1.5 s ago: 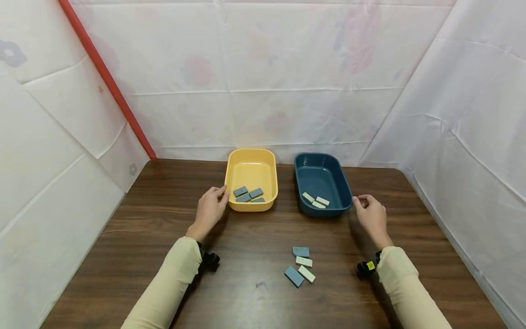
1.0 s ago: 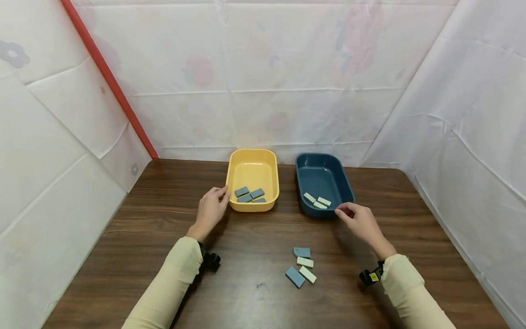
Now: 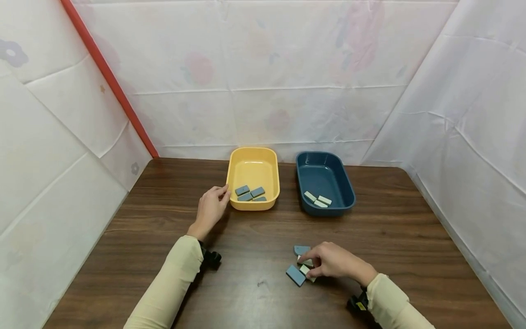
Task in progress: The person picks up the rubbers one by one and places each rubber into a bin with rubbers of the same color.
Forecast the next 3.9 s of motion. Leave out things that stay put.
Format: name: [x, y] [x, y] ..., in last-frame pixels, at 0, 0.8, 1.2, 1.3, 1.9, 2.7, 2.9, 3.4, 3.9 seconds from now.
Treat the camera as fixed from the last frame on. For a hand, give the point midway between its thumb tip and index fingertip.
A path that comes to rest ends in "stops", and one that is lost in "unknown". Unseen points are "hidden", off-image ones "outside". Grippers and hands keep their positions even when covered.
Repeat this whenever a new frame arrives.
white rubber: [308, 272] [310, 270] [312, 263] [313, 260] [317, 234] [329, 203] [332, 197] [335, 194] hidden
right hand: [295, 272] [300, 272] [301, 265] [303, 262] [307, 235] [319, 202] [322, 197] [326, 192] [328, 197]

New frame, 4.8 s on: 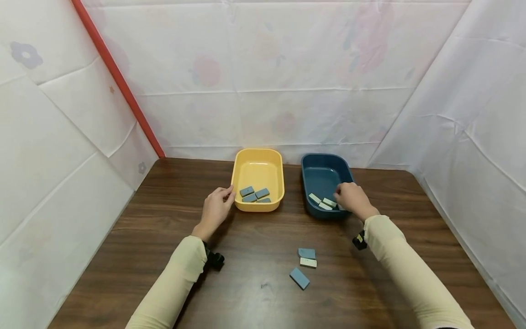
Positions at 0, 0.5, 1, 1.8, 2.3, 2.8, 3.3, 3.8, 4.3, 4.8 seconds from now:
left hand: [227, 190] [226, 190] [226, 190] [226, 190] [228, 191] [238, 196] [256, 208] [273, 226] [286, 251] [296, 278]
right hand: [329, 196] [339, 190] [351, 193] [353, 200] stops

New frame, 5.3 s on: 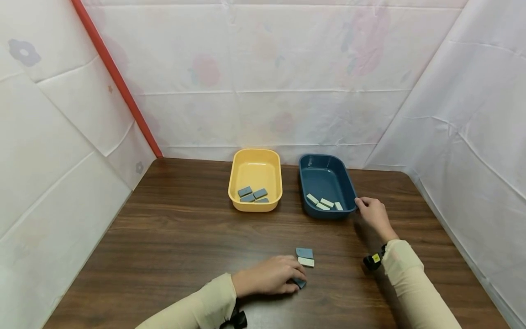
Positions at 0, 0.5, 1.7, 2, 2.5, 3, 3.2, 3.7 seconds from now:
blue-grey rubber: [298, 280] [298, 279] [290, 259] [287, 250] [283, 232] [274, 215] [271, 208] [264, 192]
left hand: [297, 287] [295, 284] [288, 262] [285, 253] [280, 234] [272, 216] [268, 209] [260, 193]

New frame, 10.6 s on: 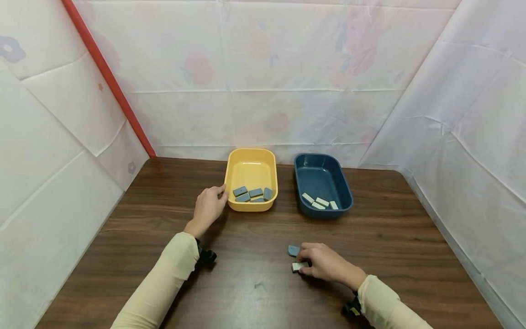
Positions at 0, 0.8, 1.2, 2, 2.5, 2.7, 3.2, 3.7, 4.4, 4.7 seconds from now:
white rubber: [300, 267] [310, 236] [312, 225] [319, 197] stops
right hand: [291, 270] [302, 239] [304, 228] [311, 199] [314, 193] [315, 193] [314, 194] [314, 193] [327, 184] [336, 182]

